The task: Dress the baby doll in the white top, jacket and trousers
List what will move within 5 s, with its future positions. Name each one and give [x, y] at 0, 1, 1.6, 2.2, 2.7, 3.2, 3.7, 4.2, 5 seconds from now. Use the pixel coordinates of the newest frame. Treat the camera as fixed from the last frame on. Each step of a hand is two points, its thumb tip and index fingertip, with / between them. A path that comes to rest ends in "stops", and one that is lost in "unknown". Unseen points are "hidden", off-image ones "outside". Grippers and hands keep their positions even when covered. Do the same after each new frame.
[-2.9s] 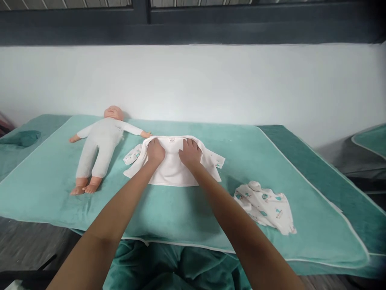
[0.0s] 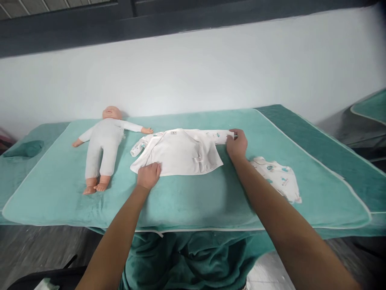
left hand: [159, 165]/[156, 170] [158, 164]/[155, 170] [158, 164]/[155, 170] [158, 165]/[156, 170] [158, 165]/[156, 171] [141, 158]/[139, 153] [128, 155]/[131, 149] [140, 153]/[140, 149] [142, 152]/[142, 153]
right hand: [229, 139]/[229, 132] [225, 138]/[228, 133] [230, 142]/[232, 133] [216, 139]/[214, 137] [164, 136]/[163, 134] [159, 138]/[159, 137] [155, 138]/[159, 143] [160, 136]/[162, 133] [154, 141]/[157, 135]

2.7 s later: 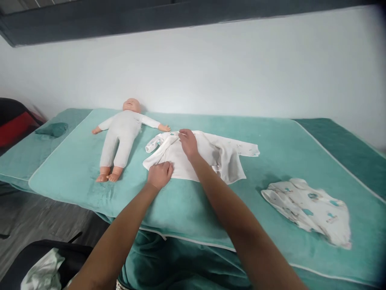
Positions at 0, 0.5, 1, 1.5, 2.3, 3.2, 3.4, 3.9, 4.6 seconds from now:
white baby top with printed sleeves: [190, 160] [199, 152] [199, 151] [202, 152] [201, 153] [202, 152] [202, 152] [202, 152] [209, 153]
left hand: [171, 164]/[168, 169] [155, 153]/[154, 149] [142, 149]/[146, 142] [154, 148]/[155, 144] [156, 148]/[156, 148] [156, 148]/[157, 149] [158, 148]/[158, 151] [165, 161]/[162, 161] [176, 173]/[179, 173]
right hand: [182, 134]/[181, 131] [176, 136]/[176, 134] [172, 135]/[176, 141] [178, 133]/[180, 131] [171, 138]/[174, 132] [172, 142]/[171, 133] [174, 138]/[173, 131] [176, 138]/[176, 129] [187, 138]/[188, 128]

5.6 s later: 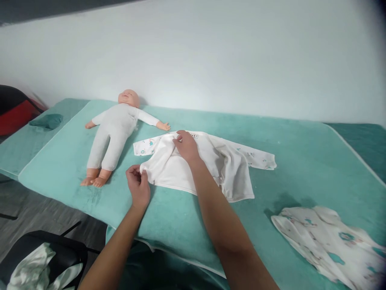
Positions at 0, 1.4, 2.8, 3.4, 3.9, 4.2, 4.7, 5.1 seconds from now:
white baby top with printed sleeves: [205, 161] [200, 161] [192, 164] [192, 163] [191, 167] [213, 164] [207, 162] [196, 163]
left hand: [143, 169]/[139, 167] [155, 177]/[162, 176] [154, 187]/[160, 186] [150, 183]/[153, 185] [149, 182]/[152, 187] [150, 182]/[154, 186] [149, 183]/[155, 186] [147, 182]/[150, 175]
right hand: [174, 140]/[174, 133] [164, 141]/[165, 135] [222, 202]/[212, 193] [233, 199]/[224, 198] [236, 198]/[223, 194] [181, 162]/[187, 150] [174, 147]/[181, 136] [158, 169]/[165, 153]

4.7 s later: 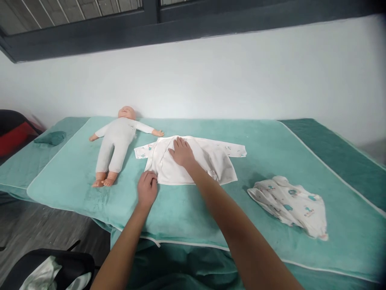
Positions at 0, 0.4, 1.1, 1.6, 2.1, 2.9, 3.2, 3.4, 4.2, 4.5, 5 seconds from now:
white baby top with printed sleeves: [198, 157] [189, 159] [182, 163] [184, 161] [185, 163] [162, 167] [162, 167] [162, 167] [162, 167] [162, 167] [158, 157]
baby doll: [119, 135] [119, 135] [119, 135] [119, 135] [119, 135] [120, 136] [123, 137] [123, 138] [187, 156] [186, 159] [185, 160]
left hand: [153, 178]/[157, 180] [151, 177]/[153, 172] [149, 179]/[153, 174] [149, 179]/[153, 174] [153, 181]/[159, 179] [110, 149]/[111, 148] [108, 137]/[117, 141] [110, 141]/[116, 140] [177, 165]/[176, 159] [168, 166]/[171, 163] [162, 166]/[166, 165]
right hand: [170, 149]/[175, 140] [158, 167]/[163, 154] [183, 156]/[187, 146] [193, 162]/[201, 154] [201, 188]/[209, 175] [131, 121]/[137, 124] [127, 117]/[135, 123] [125, 117]/[134, 121] [192, 130]/[194, 139] [170, 133]/[170, 135] [167, 142]/[168, 141]

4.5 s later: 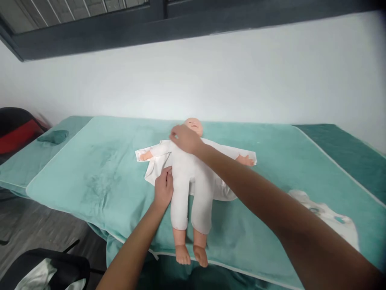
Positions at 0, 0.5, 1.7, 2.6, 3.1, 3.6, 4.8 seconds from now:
white baby top with printed sleeves: [158, 167] [160, 162] [163, 170] [167, 165] [166, 162] hidden [184, 170]
baby doll: [190, 165] [189, 166] [191, 170] [194, 166] [198, 162] hidden [196, 158]
left hand: [170, 172]/[174, 168] [164, 172]/[168, 171] [156, 162]/[153, 164] [163, 159]/[163, 156] [162, 158]/[163, 153] unknown
right hand: [173, 137]/[174, 138] [170, 146]/[171, 145] [179, 147]/[179, 146] [188, 135]/[185, 134] [217, 153]/[221, 148] unknown

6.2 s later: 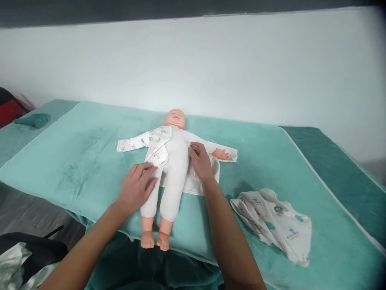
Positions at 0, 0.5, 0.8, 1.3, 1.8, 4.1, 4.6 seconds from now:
white baby top with printed sleeves: [158, 149] [157, 153] [157, 150] [158, 155] [157, 155] [195, 170] [195, 170]
baby doll: [172, 151] [172, 151] [172, 151] [172, 151] [172, 151] [170, 142] [166, 137]
left hand: [156, 179]/[160, 169] [149, 185]/[154, 183] [158, 177]/[163, 168] [145, 164]/[150, 158] [120, 145]/[122, 138] [201, 148]/[211, 145] [192, 136]/[201, 136]

